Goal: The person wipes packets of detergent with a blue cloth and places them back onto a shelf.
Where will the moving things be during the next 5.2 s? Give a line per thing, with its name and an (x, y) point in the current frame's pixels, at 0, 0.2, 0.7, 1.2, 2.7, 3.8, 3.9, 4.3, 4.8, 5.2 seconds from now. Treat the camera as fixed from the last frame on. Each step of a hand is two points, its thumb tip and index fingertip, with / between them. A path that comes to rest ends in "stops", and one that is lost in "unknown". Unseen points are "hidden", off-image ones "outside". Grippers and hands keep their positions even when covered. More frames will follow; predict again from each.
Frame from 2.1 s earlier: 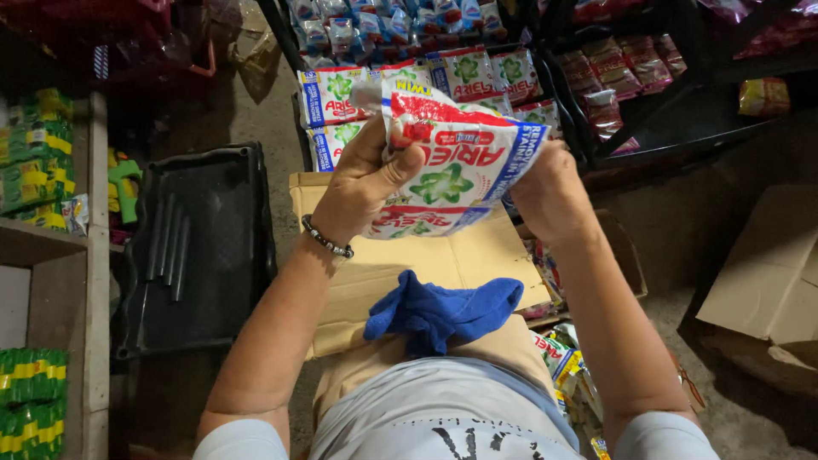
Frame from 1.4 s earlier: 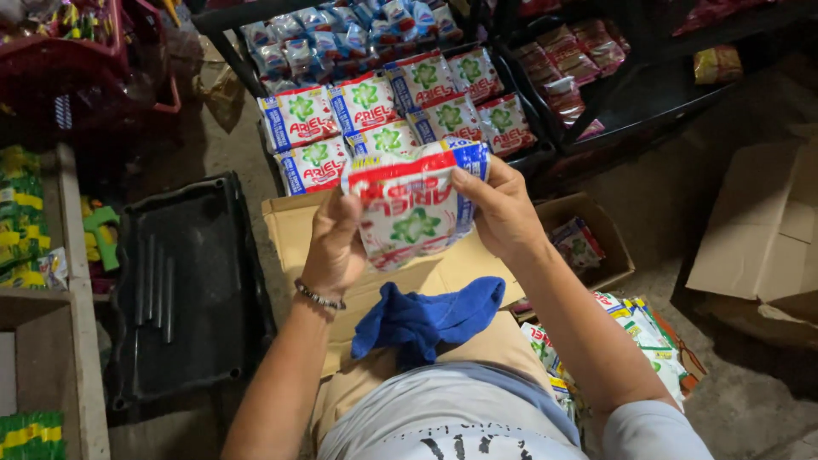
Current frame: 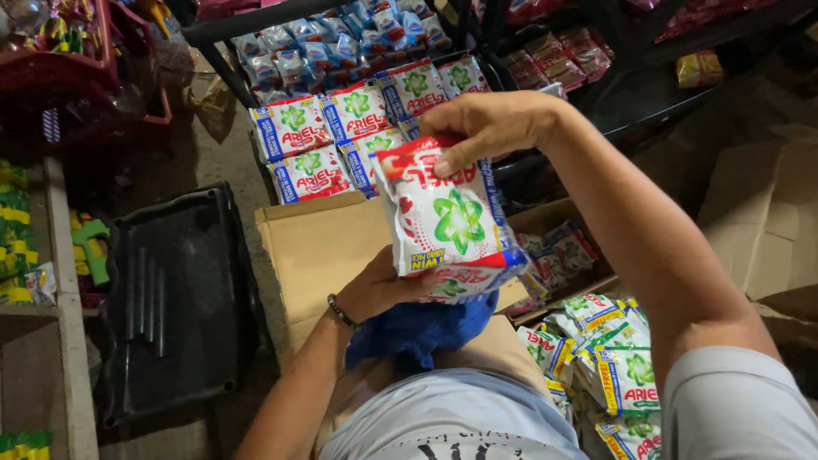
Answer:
strip of red and white Ariel detergent packets: (447, 217) (446, 198) (425, 172) (439, 216) (465, 276) (449, 314) (449, 314) (450, 312) (451, 309) (456, 304)
left hand: (428, 288)/(442, 262) (427, 268)/(430, 248) (336, 197)/(357, 220) (362, 255)/(435, 239) (395, 245)/(454, 245) (407, 260)/(439, 262) (415, 267)/(441, 274) (418, 272)/(437, 276) (432, 295)/(439, 302) (436, 304)/(443, 298)
right hand: (442, 174)/(423, 156) (464, 136)/(457, 123) (458, 94)/(438, 88) (439, 42)/(428, 18) (462, 265)/(462, 257) (454, 290)/(457, 287) (449, 293)/(457, 290) (448, 312)/(453, 299) (475, 241)/(472, 233) (444, 206)/(437, 224)

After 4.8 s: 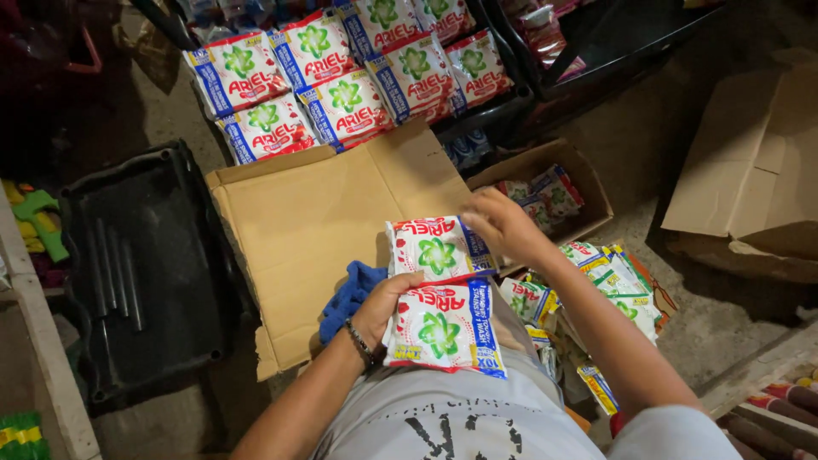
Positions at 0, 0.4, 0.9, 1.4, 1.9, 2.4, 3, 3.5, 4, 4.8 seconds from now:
strip of red and white Ariel detergent packets: (442, 291) (447, 288) (451, 277) (465, 280) (486, 221) (487, 157) (449, 280) (429, 259) (448, 259) (447, 274)
left hand: (422, 277)/(430, 283) (427, 290)/(434, 282) (413, 266)/(432, 258) (427, 262)/(452, 272) (422, 290)/(440, 258) (380, 228)/(427, 228) (378, 220)/(430, 194) (367, 210)/(393, 205) (357, 224)/(410, 224) (421, 244)/(411, 248)
right hand: (465, 221)/(462, 212) (431, 186)/(425, 204) (452, 215)/(448, 207) (477, 238)/(452, 221) (493, 200)/(480, 172) (504, 143)/(479, 88) (454, 267)/(428, 217) (500, 187)/(470, 178) (468, 257)/(487, 230) (476, 237)/(475, 232)

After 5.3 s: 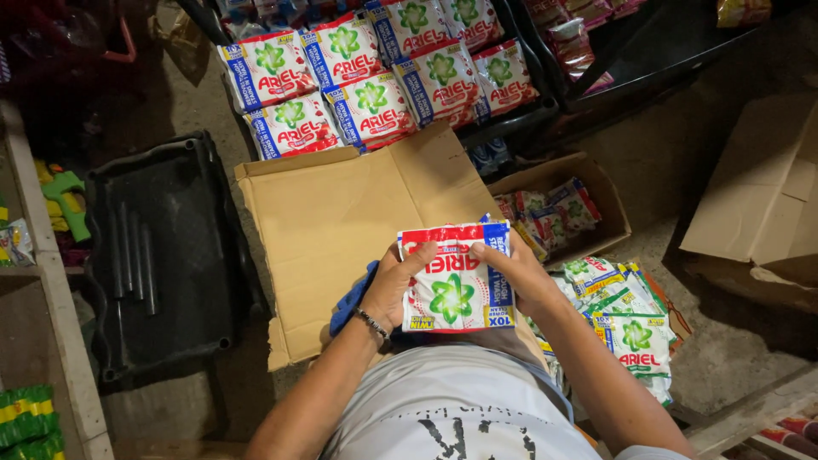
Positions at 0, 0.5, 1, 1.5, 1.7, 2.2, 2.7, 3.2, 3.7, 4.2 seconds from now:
strip of red and white Ariel detergent packets: (455, 279) (447, 275) (449, 277) (456, 280) (457, 281) (456, 286) (458, 218) (440, 244) (467, 279) (475, 188)
left hand: (432, 249)/(418, 250) (421, 250)/(409, 241) (427, 262)/(417, 243) (434, 263)/(422, 244) (436, 263)/(419, 251) (423, 256)/(413, 251) (356, 237)/(417, 222) (411, 249)/(419, 232) (427, 240)/(439, 246) (451, 207)/(438, 197)
right hand: (475, 245)/(486, 243) (475, 260)/(495, 206) (482, 254)/(488, 209) (479, 243)/(493, 211) (473, 242)/(486, 212) (476, 251)/(480, 239) (493, 208)/(503, 205) (560, 208)/(507, 218) (498, 249)/(493, 248) (508, 199)/(512, 188)

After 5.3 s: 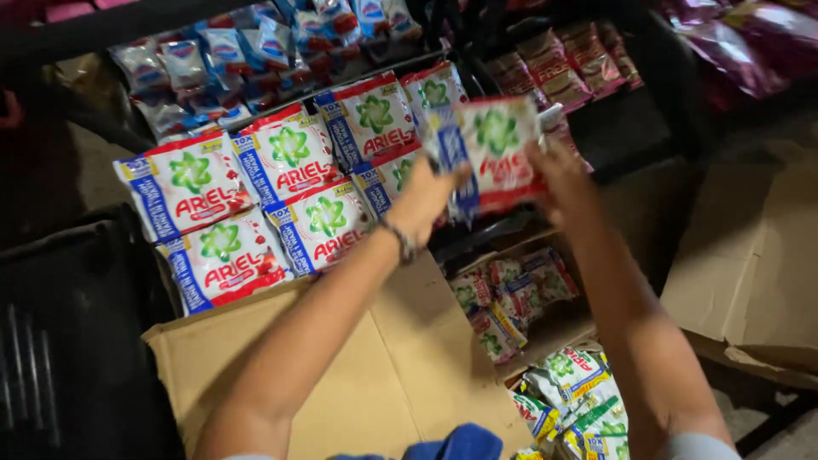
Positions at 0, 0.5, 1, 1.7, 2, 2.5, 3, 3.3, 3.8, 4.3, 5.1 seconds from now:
strip of red and white Ariel detergent packets: (488, 153) (476, 66) (441, 80) (436, 87) (442, 89) (438, 85) (448, 71) stops
left hand: (473, 168)/(460, 154) (431, 40)/(422, 65) (409, 79)/(394, 40) (426, 114)/(439, 71) (432, 118)/(441, 77) (442, 108)/(431, 74) (407, 187)/(396, 155) (392, 221)/(370, 184) (331, 387)/(302, 349) (324, 395)/(310, 364) (324, 401)/(306, 368)
right hand: (529, 148)/(522, 142) (506, 56)/(503, 37) (473, 66)/(462, 61) (461, 68)/(467, 80) (469, 75)/(471, 79) (450, 78)/(453, 49) (431, 166)/(436, 138) (441, 209)/(451, 181) (429, 334)/(444, 289) (430, 336)/(441, 308) (479, 350)/(476, 347)

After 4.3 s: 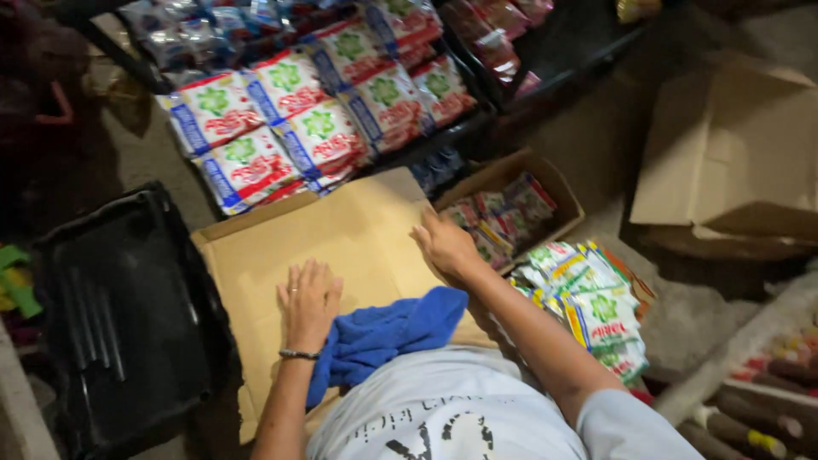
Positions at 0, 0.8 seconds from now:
right hand: (417, 229)/(425, 213) (464, 248)/(464, 252)

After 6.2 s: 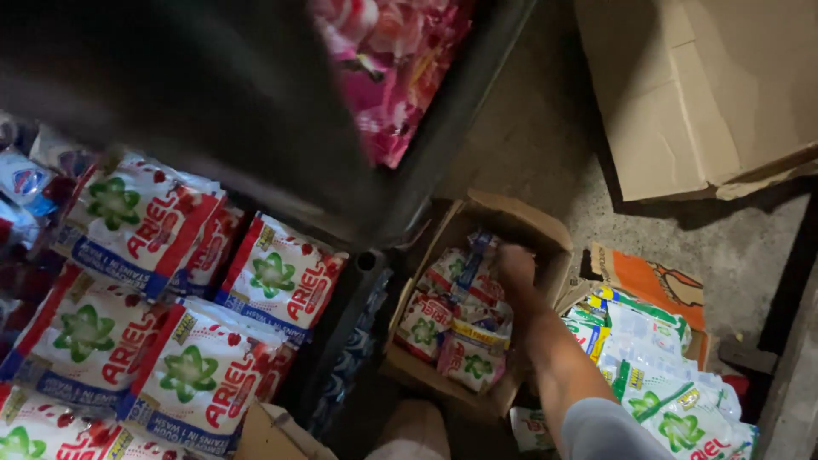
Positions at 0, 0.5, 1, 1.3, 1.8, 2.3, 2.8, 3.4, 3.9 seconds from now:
strip of red and white Ariel detergent packets: (483, 271) (468, 268) (440, 365) outside outside outside outside outside outside
right hand: (502, 264)/(502, 261) (504, 277)/(504, 275) (481, 367)/(471, 349) outside outside outside outside outside outside

